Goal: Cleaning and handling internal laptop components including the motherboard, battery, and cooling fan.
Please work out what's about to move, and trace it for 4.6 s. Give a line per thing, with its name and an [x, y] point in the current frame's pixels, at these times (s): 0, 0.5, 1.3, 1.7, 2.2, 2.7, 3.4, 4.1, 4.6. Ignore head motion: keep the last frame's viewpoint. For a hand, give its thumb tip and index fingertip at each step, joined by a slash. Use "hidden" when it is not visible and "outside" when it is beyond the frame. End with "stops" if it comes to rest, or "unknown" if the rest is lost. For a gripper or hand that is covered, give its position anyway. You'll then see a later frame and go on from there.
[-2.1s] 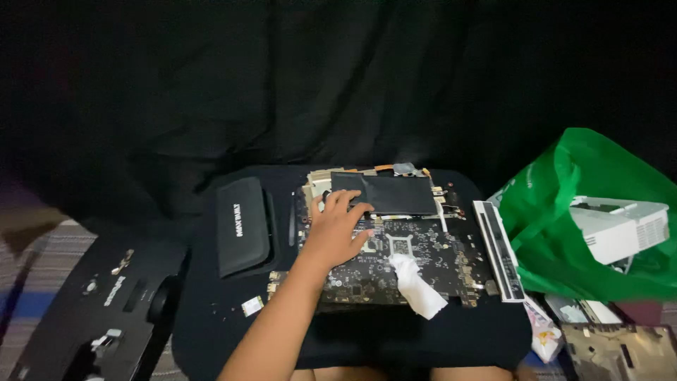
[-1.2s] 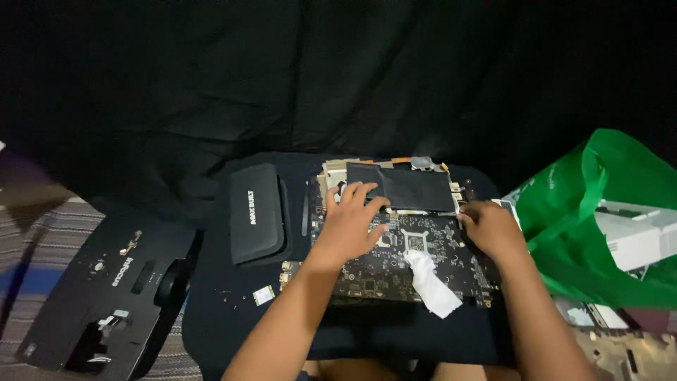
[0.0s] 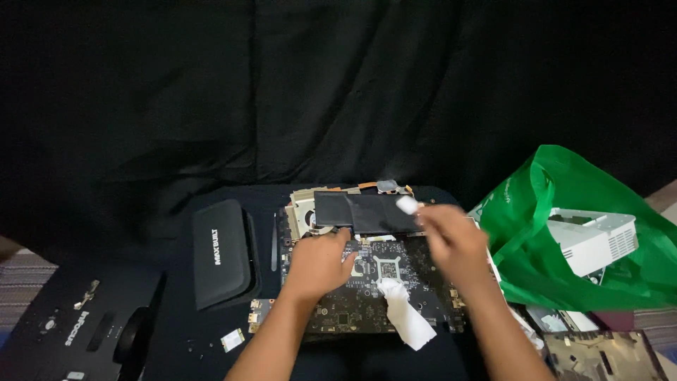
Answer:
white and pink toothbrush: [436, 223] [422, 250] [479, 268] [481, 282] [485, 278] [499, 273] [493, 277] [496, 276] [490, 277]
left hand: [352, 257]/[345, 244] [363, 266]/[347, 238] [372, 290]/[354, 243] stops
right hand: [422, 219]/[418, 212] [394, 255]/[386, 256] [445, 265]/[439, 262] [445, 276]/[441, 274] [452, 273]/[447, 271] [466, 266]/[462, 262] [459, 263]/[455, 256] stops

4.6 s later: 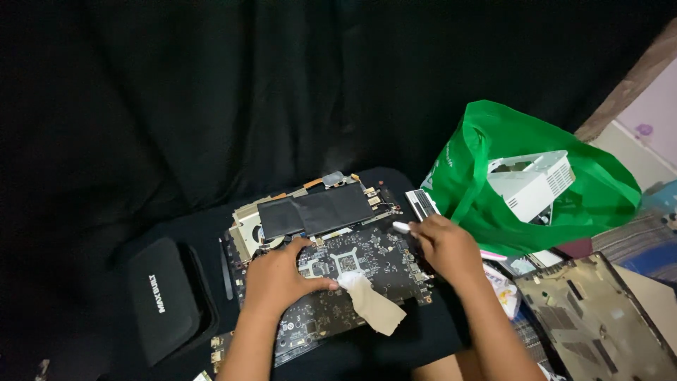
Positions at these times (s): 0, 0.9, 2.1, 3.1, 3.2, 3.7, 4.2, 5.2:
white and pink toothbrush: [447, 242] [465, 281] [460, 268] [407, 237] stops
long white laptop battery: [425, 207] [425, 207] [425, 207] [435, 219] [440, 236] [443, 225] [442, 236] [353, 211]
left hand: [338, 287]/[308, 242] [336, 287]/[307, 241] [337, 289]/[309, 242] [337, 287]/[308, 242] [337, 287]/[308, 242] [335, 283]/[309, 242] [332, 270]/[304, 247] [300, 239]/[292, 246]
right hand: [415, 238]/[410, 230] [431, 271]/[428, 260] [432, 260]/[423, 242] [411, 217]/[413, 193] [424, 218]/[429, 198] [425, 237]/[447, 207] [432, 259]/[458, 230] [371, 219]/[364, 206]

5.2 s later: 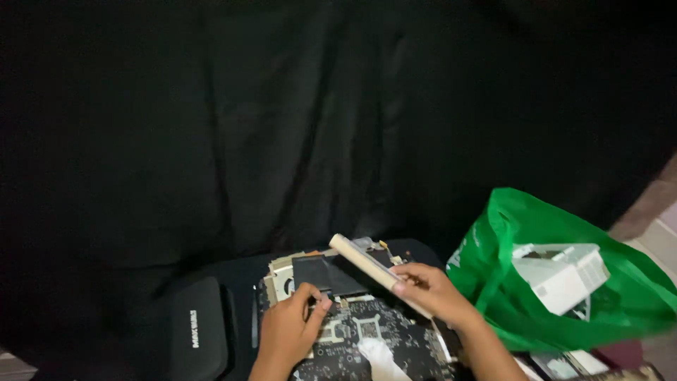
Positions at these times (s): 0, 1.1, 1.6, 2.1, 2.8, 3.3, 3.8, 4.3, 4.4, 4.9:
white and pink toothbrush: [438, 333] [438, 333] [438, 333] [422, 300] [432, 322] [452, 296] [392, 303] [388, 303] [377, 310] [391, 311]
long white laptop battery: [381, 276] [344, 289] [349, 295] stops
left hand: [328, 298]/[319, 304] [320, 294]/[294, 268] [336, 315]/[316, 280] [330, 311]/[327, 297] stops
right hand: [396, 288]/[390, 275] [366, 307]/[356, 256] [444, 306]/[447, 297] [425, 310]/[431, 309] [441, 338]/[430, 316] [466, 323]/[465, 294] [419, 345]/[394, 300] [407, 341]/[390, 301] [404, 343]/[386, 302] [420, 340]/[402, 303]

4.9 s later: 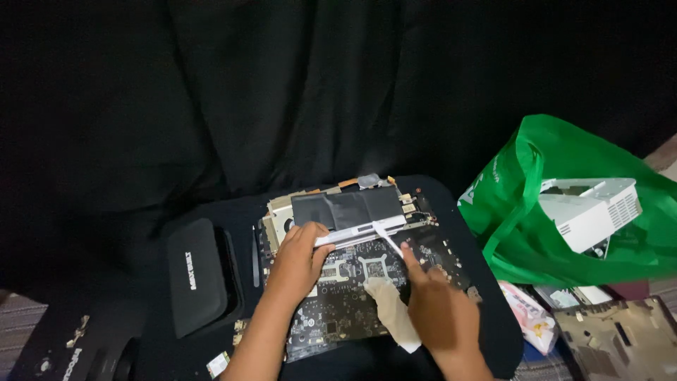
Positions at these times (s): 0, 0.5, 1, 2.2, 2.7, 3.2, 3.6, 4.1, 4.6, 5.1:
white and pink toothbrush: [404, 257] [427, 246] [373, 263] [374, 255] [379, 250] [390, 247] [381, 251] [395, 245] [403, 252] [375, 246]
right hand: [428, 277]/[410, 240] [434, 272]/[427, 237] [380, 287]/[375, 251] [395, 278]/[378, 246] [393, 282]/[380, 245] [406, 267]/[391, 238] [400, 269]/[388, 239] [410, 270]/[399, 238] [412, 277]/[405, 242] [412, 270]/[375, 243]

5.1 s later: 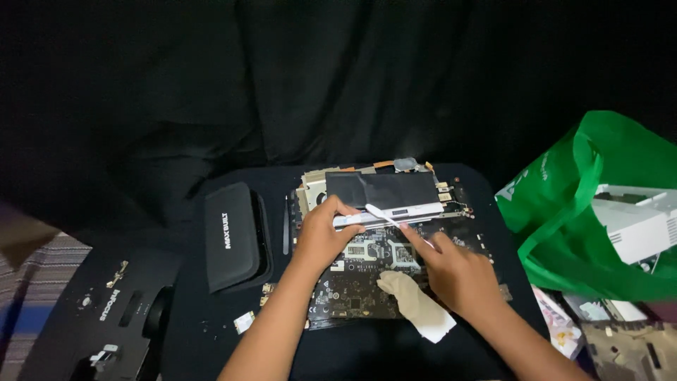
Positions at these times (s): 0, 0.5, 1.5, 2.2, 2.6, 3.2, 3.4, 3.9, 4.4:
white and pink toothbrush: [406, 230] [393, 236] [412, 238] [449, 234] [445, 235] [446, 234] [439, 233] stops
left hand: [363, 229]/[349, 219] [364, 229]/[344, 219] [361, 228]/[354, 216] [362, 226]/[369, 214] stops
right hand: [441, 258]/[406, 227] [419, 266]/[395, 231] [425, 272]/[414, 237] [458, 273]/[449, 233] [458, 273]/[450, 232] [455, 270]/[449, 230] [451, 268]/[444, 229] stops

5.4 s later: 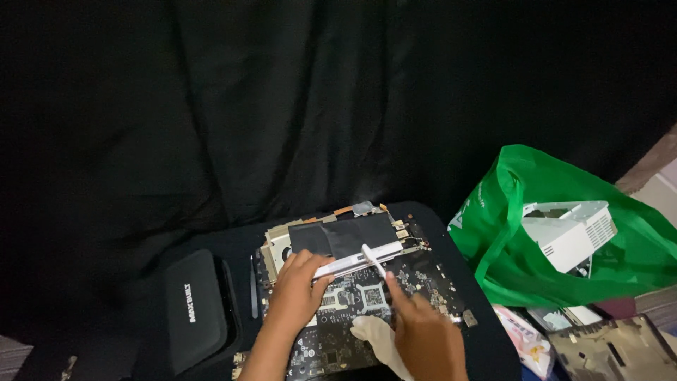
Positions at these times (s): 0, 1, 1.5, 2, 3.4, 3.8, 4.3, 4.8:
white and pink toothbrush: [386, 277] [404, 297] [398, 288] [366, 290] [404, 289] [399, 285] [405, 277] [390, 250]
left hand: [331, 278]/[334, 262] [325, 287]/[343, 274] [327, 288]/[335, 282] [325, 282]/[327, 288] [329, 283]/[328, 278] [326, 285]/[324, 278] stops
right hand: [399, 315]/[389, 275] [420, 327]/[404, 294] [418, 325]/[399, 289] [395, 317]/[372, 283] [424, 323]/[406, 284] [415, 323]/[399, 285] [422, 316]/[405, 276] [407, 269]/[390, 249]

